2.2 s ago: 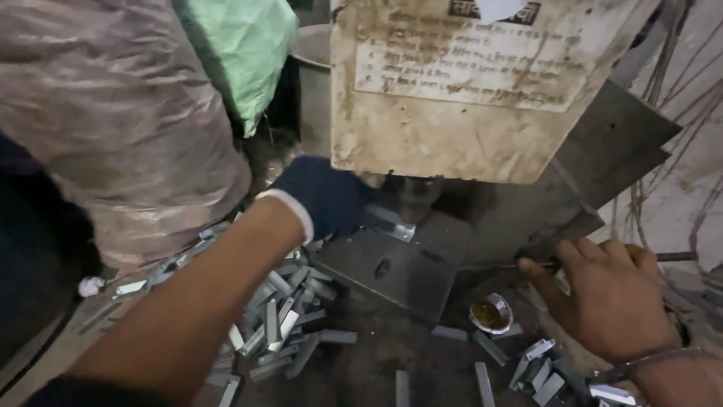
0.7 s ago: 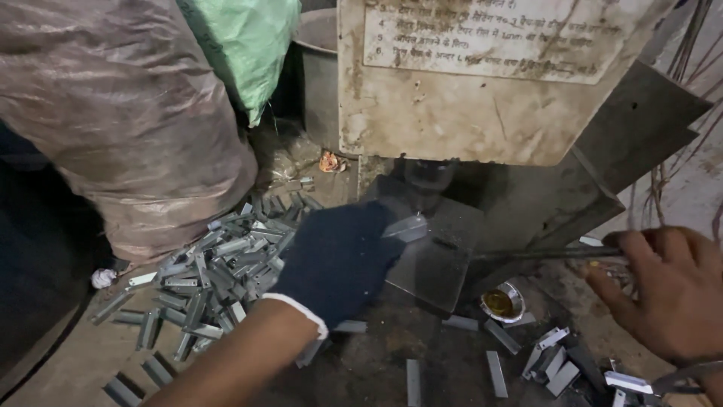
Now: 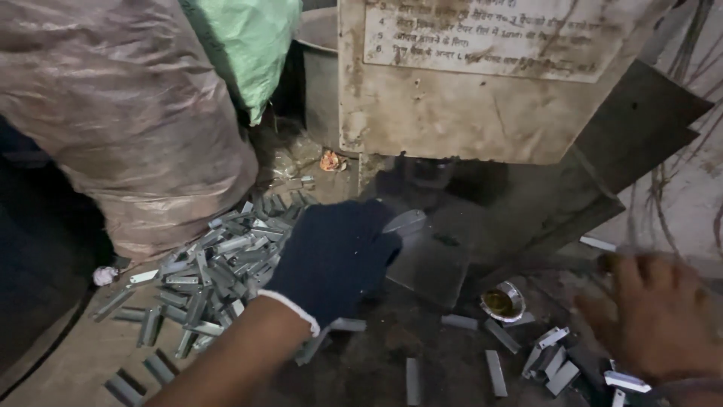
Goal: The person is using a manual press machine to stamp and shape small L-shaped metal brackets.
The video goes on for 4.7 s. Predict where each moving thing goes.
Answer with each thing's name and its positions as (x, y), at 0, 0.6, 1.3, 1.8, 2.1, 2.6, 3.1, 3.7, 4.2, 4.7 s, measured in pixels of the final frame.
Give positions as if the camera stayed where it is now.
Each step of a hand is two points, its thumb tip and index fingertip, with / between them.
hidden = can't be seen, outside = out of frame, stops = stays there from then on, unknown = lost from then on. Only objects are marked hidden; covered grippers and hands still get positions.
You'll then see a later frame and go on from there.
small L-shaped metal bracket: (403, 223) (405, 218) (404, 221) (393, 211) (398, 215) (403, 218) (404, 213) (401, 213) (391, 219) (325, 200)
long dark metal press lever: (587, 260) (565, 284) (557, 293) (590, 247) (592, 251) (557, 291) (536, 303) (591, 257) (591, 248) (592, 247)
left hand: (393, 240)/(378, 227) (395, 231)/(386, 217) (395, 242)/(389, 219) (382, 224)/(386, 194) (385, 220)/(375, 200) (390, 229)/(390, 208) (391, 219)/(387, 204) (384, 219)/(370, 206) (387, 236)/(373, 174) (339, 197)/(333, 167)
right hand: (581, 301)/(619, 258) (534, 326)/(576, 284) (570, 341)/(585, 309) (604, 266)/(626, 238) (597, 270)/(622, 248) (543, 320)/(569, 292) (516, 323)/(535, 305) (596, 270)/(609, 266) (601, 260)/(613, 242) (594, 260)/(608, 241)

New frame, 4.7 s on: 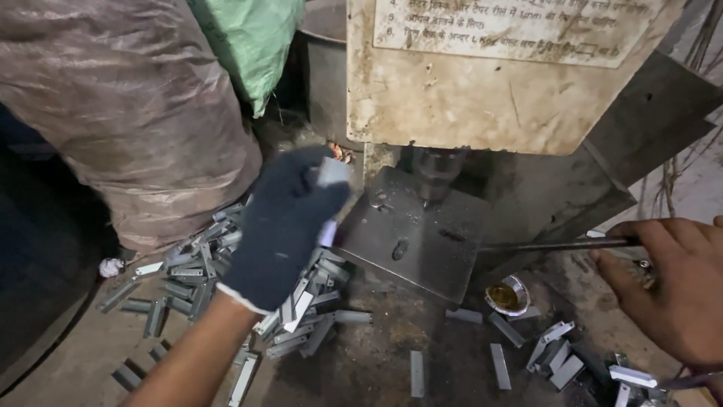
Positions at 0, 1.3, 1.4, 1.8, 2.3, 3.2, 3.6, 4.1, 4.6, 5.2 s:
small L-shaped metal bracket: (331, 194) (418, 212) (416, 212) (400, 208) (403, 214) (407, 208) (408, 206) (403, 209) (404, 216) (405, 230)
long dark metal press lever: (602, 243) (555, 286) (549, 291) (600, 258) (601, 244) (529, 298) (529, 296) (600, 243) stops
left hand: (346, 191)/(339, 161) (414, 229)/(408, 209) (412, 223)/(405, 201) (394, 213)/(383, 184) (411, 239)/(391, 217) (401, 213)/(392, 194) (399, 213)/(398, 191) (397, 220)/(377, 210) (400, 231)/(382, 228) (408, 240)/(395, 227)
right hand: (604, 257)/(619, 237) (517, 317)/(542, 288) (514, 317)/(536, 291) (580, 283)/(603, 265) (586, 264)/(610, 248) (509, 310)/(524, 296) (511, 313)/(526, 297) (597, 255)/(617, 241) (592, 257)/(609, 237) (588, 264)/(605, 239)

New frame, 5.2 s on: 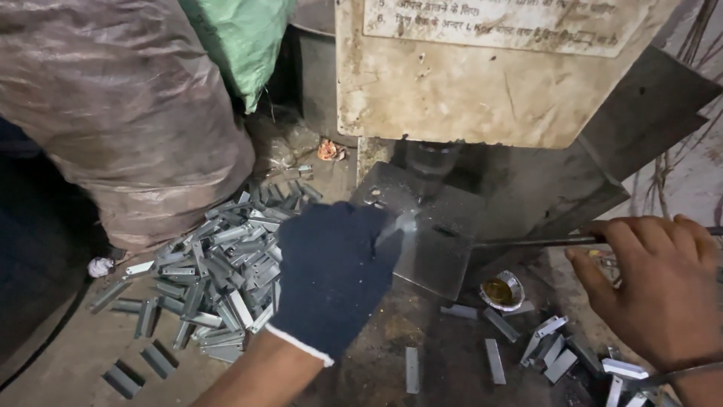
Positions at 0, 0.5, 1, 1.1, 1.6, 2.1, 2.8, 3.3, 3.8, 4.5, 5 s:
small L-shaped metal bracket: (398, 226) (409, 218) (400, 198) (400, 197) (402, 194) (407, 208) (415, 214) (323, 270) (229, 327) stops
small L-shaped metal bracket: hidden hidden hidden hidden hidden hidden hidden hidden hidden (399, 221) (412, 210)
long dark metal press lever: (595, 239) (563, 266) (551, 269) (547, 271) (524, 285) (599, 239) (602, 235) (602, 235) (602, 235) (602, 235) (575, 267)
left hand: (400, 236)/(386, 223) (405, 230)/(388, 216) (379, 192)/(379, 177) (378, 193)/(384, 172) (384, 187)/(382, 168) (398, 232)/(400, 206) (398, 239)/(386, 233) unknown
right hand: (580, 258)/(596, 233) (537, 305)/(567, 262) (515, 303)/(550, 266) (511, 306)/(546, 268) (497, 321)/(519, 282) (560, 261)/(597, 241) (488, 364)/(487, 325) unknown

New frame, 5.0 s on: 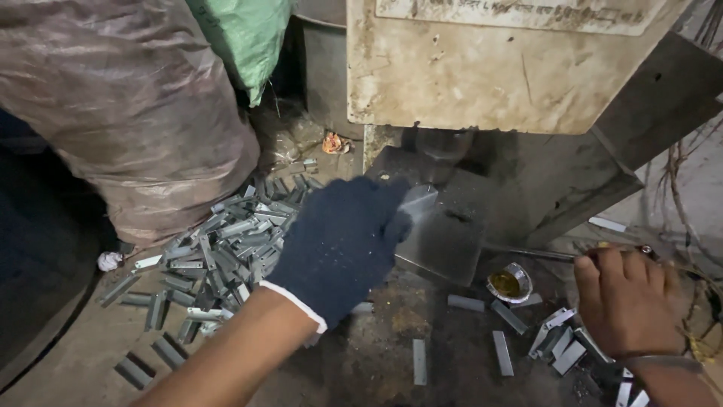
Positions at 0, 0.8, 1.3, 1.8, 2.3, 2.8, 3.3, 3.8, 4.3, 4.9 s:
small L-shaped metal bracket: (417, 202) (416, 199) (409, 193) (417, 208) (414, 214) (409, 223) (402, 217) (406, 211) (408, 192) (403, 189)
long dark metal press lever: (582, 259) (544, 281) (595, 237) (602, 231) (600, 229) (600, 230) (591, 249) (593, 252) (579, 260) (568, 266)
left hand: (401, 215)/(402, 189) (397, 212)/(400, 186) (395, 194)/(400, 165) (409, 231)/(414, 210) (397, 227)/(401, 203) (402, 242)/(392, 232) (395, 234)/(387, 220) (401, 228)/(387, 219) (389, 202)/(391, 184) (377, 179)/(376, 163)
right hand: (581, 268)/(599, 254) (506, 306)/(534, 283) (598, 265)/(625, 256) (598, 253)/(614, 220) (587, 252)/(609, 217) (585, 258)/(606, 218) (573, 285)/(597, 236) (590, 276)/(629, 253) (572, 305)/(611, 251) (544, 309)/(586, 264)

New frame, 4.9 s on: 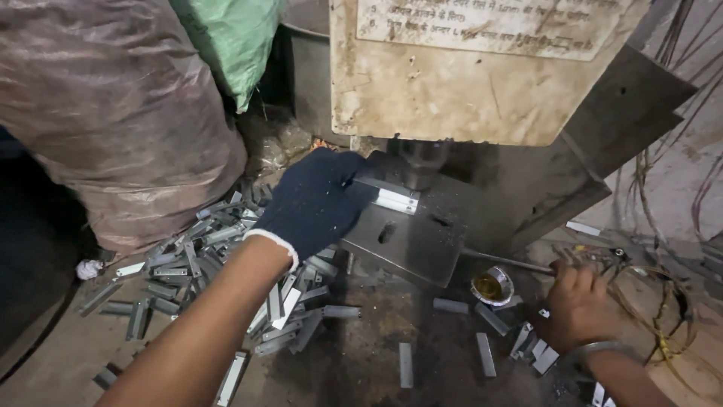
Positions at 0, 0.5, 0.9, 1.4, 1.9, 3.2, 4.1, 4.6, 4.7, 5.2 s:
small L-shaped metal bracket: (390, 197) (392, 195) (388, 203) (416, 219) (391, 208) (388, 200) (299, 190) (398, 212) (399, 212) (399, 201)
long dark metal press lever: (548, 270) (526, 287) (578, 237) (582, 234) (551, 268) (575, 241) (578, 233) (576, 233) (577, 234) (556, 262)
left hand: (365, 187)/(364, 171) (368, 188)/(355, 174) (375, 209)/(360, 192) (442, 238)/(424, 216) (375, 214)/(372, 207) (370, 203)/(361, 188) (293, 179)/(315, 168) (401, 230)/(381, 218) (402, 227)/(380, 213) (383, 200)/(381, 179)
right hand: (526, 312)/(565, 269) (509, 324)/(528, 284) (590, 256)/(619, 233) (576, 258)/(597, 226) (543, 301)/(559, 272) (578, 267)/(594, 246) (571, 267)/(594, 227) (572, 269)/(593, 229) (570, 269)/(591, 229) (534, 302)/(568, 258)

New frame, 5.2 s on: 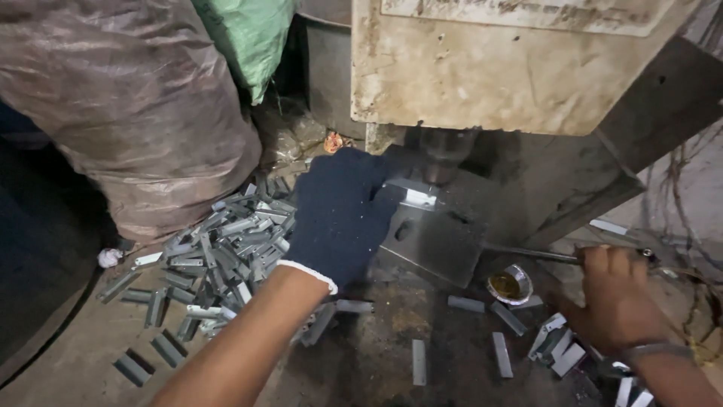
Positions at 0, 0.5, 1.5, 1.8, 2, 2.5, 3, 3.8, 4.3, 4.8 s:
small L-shaped metal bracket: (411, 194) (410, 191) (409, 210) (416, 206) (415, 206) (416, 200) (413, 196) (417, 204) (415, 201) (411, 195)
long dark metal press lever: (574, 259) (546, 275) (606, 229) (606, 227) (606, 228) (594, 251) (565, 268) (605, 227) (611, 226) (531, 283)
left hand: (395, 193)/(393, 171) (393, 185)/(385, 171) (415, 227)/(409, 203) (418, 228)/(410, 200) (417, 227)/(403, 204) (400, 216)/(396, 208) (399, 199)/(397, 178) (407, 225)/(407, 200) (406, 220)/(404, 198) (393, 202)/(396, 178)
right hand: (550, 300)/(586, 256) (518, 313)/(548, 276) (591, 266)/(619, 219) (586, 273)/(614, 224) (593, 271)/(619, 227) (590, 295)/(626, 242) (539, 313)/(586, 257) (654, 239)/(685, 216) (615, 250)/(653, 227) (521, 314)/(537, 277)

